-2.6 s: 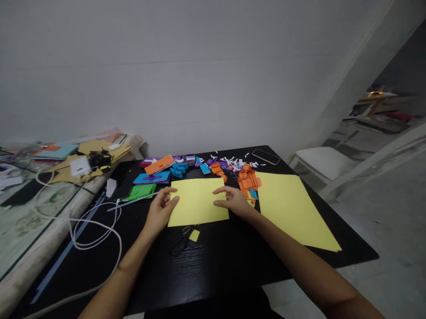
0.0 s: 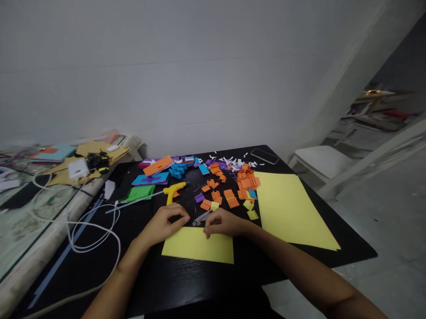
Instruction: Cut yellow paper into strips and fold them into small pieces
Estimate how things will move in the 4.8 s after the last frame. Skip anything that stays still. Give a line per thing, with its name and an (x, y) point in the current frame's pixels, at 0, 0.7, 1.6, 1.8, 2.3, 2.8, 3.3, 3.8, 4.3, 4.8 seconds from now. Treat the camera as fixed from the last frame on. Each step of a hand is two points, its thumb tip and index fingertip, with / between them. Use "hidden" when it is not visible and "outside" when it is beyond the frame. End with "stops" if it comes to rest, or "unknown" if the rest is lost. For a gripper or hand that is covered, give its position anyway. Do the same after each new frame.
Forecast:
yellow paper piece: (198, 245) (191, 243) (191, 244) (190, 254) (205, 229) (213, 213) (204, 224) (213, 259) (209, 257) (201, 268)
left hand: (190, 218)/(190, 222) (190, 226)/(185, 232) (200, 221)/(194, 230) (201, 221)/(196, 230) (200, 220)/(195, 230) (196, 219)/(189, 230) (192, 216)/(191, 225) (192, 210)/(197, 204) (194, 212)/(198, 212) (195, 212)/(193, 220)
right hand: (203, 232)/(207, 239) (211, 208)/(214, 216) (205, 209)/(207, 211) (202, 217)/(205, 218) (215, 195)/(217, 199) (225, 183)/(225, 187) (217, 192)/(219, 191) (205, 210)/(208, 210) (203, 212)/(206, 211) (203, 216)/(205, 213)

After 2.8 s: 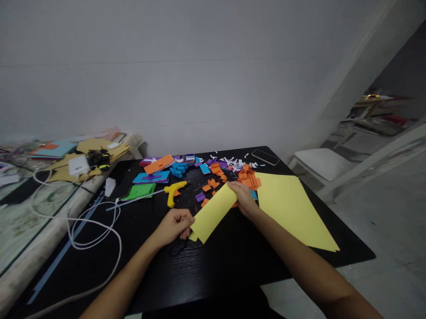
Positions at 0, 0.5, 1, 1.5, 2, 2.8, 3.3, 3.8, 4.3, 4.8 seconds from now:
yellow paper piece: (214, 213) (205, 223) (214, 258) (209, 256) (202, 266) (206, 270) (205, 269) (205, 267) (201, 249) (199, 245)
left hand: (197, 218)/(190, 228) (193, 215)/(192, 224) (193, 209)/(198, 203) (196, 211)/(199, 211) (197, 211)/(194, 219) (201, 218)/(199, 223) (201, 215)/(199, 220) (200, 213)/(198, 218) (191, 205)/(189, 203) (187, 204)/(185, 215)
right hand: (226, 183)/(226, 187) (218, 191)/(221, 191) (206, 210)/(209, 210) (204, 211)/(207, 211) (204, 215)/(206, 212) (201, 220)/(203, 220) (201, 216)/(203, 219) (202, 213)/(204, 215) (205, 208)/(208, 211) (207, 203)/(210, 208)

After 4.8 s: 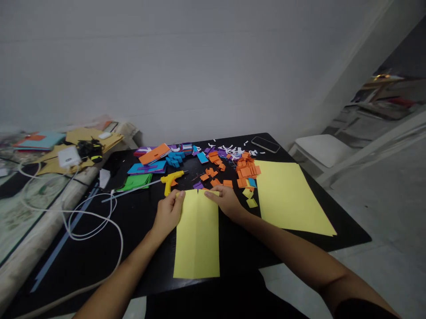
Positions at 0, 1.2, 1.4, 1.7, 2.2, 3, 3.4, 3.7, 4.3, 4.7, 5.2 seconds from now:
yellow paper piece: (197, 234) (200, 221) (199, 220) (198, 220) (195, 214) (185, 209) (189, 205) (191, 200) (179, 194) (176, 192) (170, 188)
left hand: (184, 194)/(182, 205) (184, 192)/(187, 191) unknown
right hand: (205, 193)/(208, 197) (204, 192)/(203, 192) (205, 192)/(205, 194) (204, 193)/(205, 194) (205, 192)/(205, 192) (203, 194)/(204, 194) (200, 203)/(198, 201) (202, 198)/(200, 195) (202, 195)/(200, 193) (199, 205)/(196, 201) (201, 204)/(199, 198)

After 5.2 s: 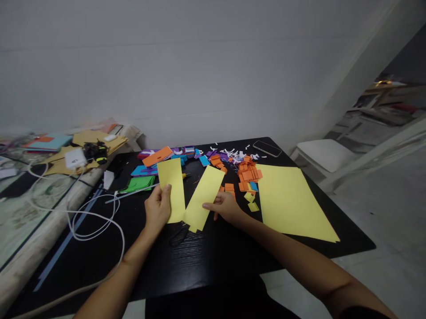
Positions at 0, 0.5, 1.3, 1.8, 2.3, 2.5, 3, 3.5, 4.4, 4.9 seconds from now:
yellow paper piece: (173, 191) (167, 188) (188, 202) (195, 215) (186, 233) (193, 243) (187, 244) (177, 240) (175, 245) (174, 247)
yellow paper strip: (204, 198) (207, 194) (233, 163) stops
left hand: (169, 187)/(169, 195) (162, 184)/(164, 193) (185, 197)/(182, 206) (197, 206)/(195, 214) (187, 202)/(195, 213) (194, 207)/(203, 213) (200, 217)/(203, 211) (204, 218)/(199, 217) (200, 211)/(191, 218) (199, 211)/(191, 217)
right hand: (202, 207)/(201, 201) (204, 204)/(203, 198) (234, 175)/(242, 159) (210, 191)/(210, 193) (203, 205)/(207, 207) (201, 207)/(206, 211) (199, 211)/(201, 209) (204, 202)/(204, 210) (201, 209)/(203, 212) (200, 214)/(201, 211)

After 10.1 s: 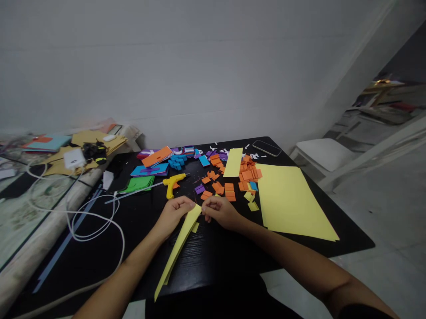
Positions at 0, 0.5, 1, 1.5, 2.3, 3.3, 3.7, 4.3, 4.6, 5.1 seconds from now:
yellow paper piece: (177, 248) (179, 246) (180, 242) (180, 241) (181, 234) (179, 234) (180, 240) (182, 237) (199, 211) (196, 199)
left hand: (196, 203)/(195, 209) (196, 202)/(194, 208) (198, 204)/(197, 212) (197, 204)/(194, 212) (199, 204)/(198, 213) (199, 205)/(198, 215) (204, 212)/(202, 220) (204, 211)/(202, 220) (199, 209)/(194, 219) (179, 190)/(177, 196)
right hand: (200, 209)/(203, 212) (201, 208)/(204, 211) (202, 206)/(205, 208) (202, 205)/(205, 209) (202, 203)/(205, 210) (202, 204)/(205, 210) (200, 208)/(204, 212) (201, 206)/(204, 210) (214, 187)/(216, 192) (213, 199)/(214, 202)

